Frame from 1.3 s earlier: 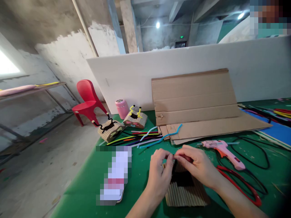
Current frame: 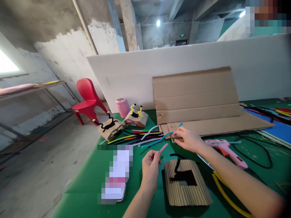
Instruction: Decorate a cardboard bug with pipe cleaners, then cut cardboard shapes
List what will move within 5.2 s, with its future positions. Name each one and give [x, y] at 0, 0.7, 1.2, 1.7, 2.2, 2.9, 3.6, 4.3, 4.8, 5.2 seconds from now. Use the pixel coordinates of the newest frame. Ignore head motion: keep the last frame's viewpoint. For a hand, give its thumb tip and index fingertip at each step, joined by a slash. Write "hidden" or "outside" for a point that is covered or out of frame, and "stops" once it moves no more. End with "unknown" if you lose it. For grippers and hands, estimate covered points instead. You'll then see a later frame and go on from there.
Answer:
long yellow pipe cleaner: [123, 139] [123, 139] [123, 139] [123, 139] [123, 139] [131, 122] [134, 131] [133, 129] [164, 130] [203, 129]
short pink pipe cleaner piece: [163, 148] [165, 150] [165, 151] [168, 152] [167, 154] [165, 153] [165, 153] [163, 153] [160, 150] [159, 148]
wavy blue pipe cleaner: [164, 137] [164, 137] [164, 137] [164, 137] [164, 137] [166, 140] [166, 140] [167, 140] [185, 154] [185, 154]
short green pipe cleaner piece: hidden hidden hidden [175, 145] [176, 153] stops
red pipe cleaner: [143, 131] [143, 131] [143, 131] [143, 131] [143, 131] [150, 121] [136, 140] [136, 140] [136, 140] hidden
left hand: [159, 151]/[160, 159] [161, 152]/[162, 161] [162, 153]/[163, 160] [164, 155]/[165, 162] [163, 156]/[165, 163] [160, 155]/[162, 161] [159, 155]/[162, 160] [159, 154]/[161, 158] [155, 151]/[157, 154] [154, 149]/[156, 152]
right hand: [176, 139]/[174, 137] [176, 132]/[176, 133] [179, 138]/[181, 141] [180, 143]/[182, 145] [162, 135]/[160, 131] [156, 131]/[156, 130] [158, 130]/[158, 130] [158, 128]/[160, 128] [185, 125]/[188, 129] [230, 129]/[228, 131]

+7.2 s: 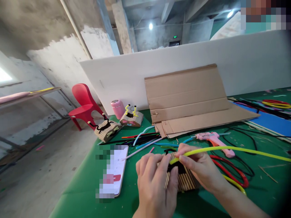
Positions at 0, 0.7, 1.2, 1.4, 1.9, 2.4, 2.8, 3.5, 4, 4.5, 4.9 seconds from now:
long yellow pipe cleaner: [230, 148] [226, 157] [213, 153] [209, 155] [208, 153] [206, 151] [210, 152] [204, 150] stops
left hand: [170, 168]/[173, 159] [182, 199]/[190, 197] [163, 160]/[164, 155] [168, 154]/[170, 151] [170, 154]/[176, 162] [169, 154]/[174, 163] [169, 154]/[175, 157] [171, 153]/[176, 162] [171, 154]/[174, 156] stops
right hand: [180, 158]/[179, 159] [195, 194]/[181, 189] [183, 148]/[178, 148] [175, 146]/[171, 148] [174, 149]/[170, 148] [176, 147]/[176, 151] [177, 146]/[174, 137] [174, 149]/[173, 153] [174, 151]/[176, 158] stops

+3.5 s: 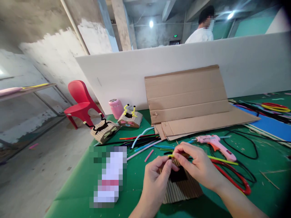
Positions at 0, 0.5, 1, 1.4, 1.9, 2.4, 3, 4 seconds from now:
long yellow pipe cleaner: [209, 157] [210, 157] [209, 157] [209, 156] [209, 156] [209, 155] [209, 155] [215, 179]
left hand: [173, 160]/[178, 169] [173, 161]/[176, 162] [173, 161]/[176, 164] [173, 161]/[175, 163] [172, 161]/[174, 162] [173, 161]/[174, 163] [171, 162]/[173, 165] [167, 161]/[169, 163]
right hand: [176, 155]/[175, 159] [177, 157]/[178, 165] [177, 158]/[178, 165] [178, 159]/[177, 165] [178, 159]/[178, 165] [177, 158]/[178, 165] [177, 159]/[178, 166] [186, 184]/[179, 174]

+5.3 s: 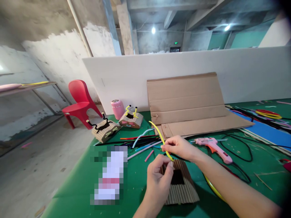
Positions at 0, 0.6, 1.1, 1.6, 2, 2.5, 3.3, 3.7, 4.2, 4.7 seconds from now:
corrugated cardboard bug with black patch: [179, 182] [178, 181] [179, 181] [179, 181] [180, 181] [184, 181] stops
long yellow pipe cleaner: [161, 138] [201, 132] [221, 86] [171, 131] [213, 135] [216, 102] [215, 124] [225, 97] [175, 126] [235, 142]
left hand: [171, 163]/[174, 170] [169, 159]/[170, 164] [172, 164]/[178, 166] [170, 161]/[172, 169] [172, 158]/[173, 164] [178, 159]/[181, 163] [171, 155]/[172, 161] [174, 159]/[177, 165] [171, 157]/[172, 163] [171, 155]/[171, 161]
right hand: [161, 147]/[165, 153] [182, 158]/[185, 166] [163, 151]/[168, 158] [168, 148]/[176, 154] [185, 158]/[187, 165] [170, 150]/[175, 157] [179, 153]/[183, 162] [169, 151]/[176, 159] [169, 147]/[173, 155] [177, 154]/[184, 164]

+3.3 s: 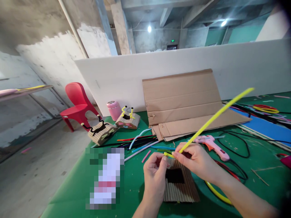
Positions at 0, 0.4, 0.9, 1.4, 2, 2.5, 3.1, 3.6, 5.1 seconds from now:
long yellow pipe cleaner: [209, 122] [218, 95] [170, 126] [229, 140] [225, 163] [154, 132] [179, 124] [179, 122] [177, 121]
left hand: [166, 156]/[168, 162] [169, 160]/[172, 166] [166, 158]/[168, 164] [166, 156]/[166, 162] [165, 156]/[166, 163] [168, 161]/[170, 169] [163, 156]/[164, 160] [166, 158]/[168, 160] [164, 159]/[167, 161]
right hand: [174, 153]/[178, 163] [164, 152]/[171, 160] [164, 147]/[168, 155] [171, 155]/[178, 165] [172, 158]/[175, 165] [158, 151]/[167, 154] [166, 151]/[169, 157] [164, 147]/[166, 153] [164, 148]/[167, 155]

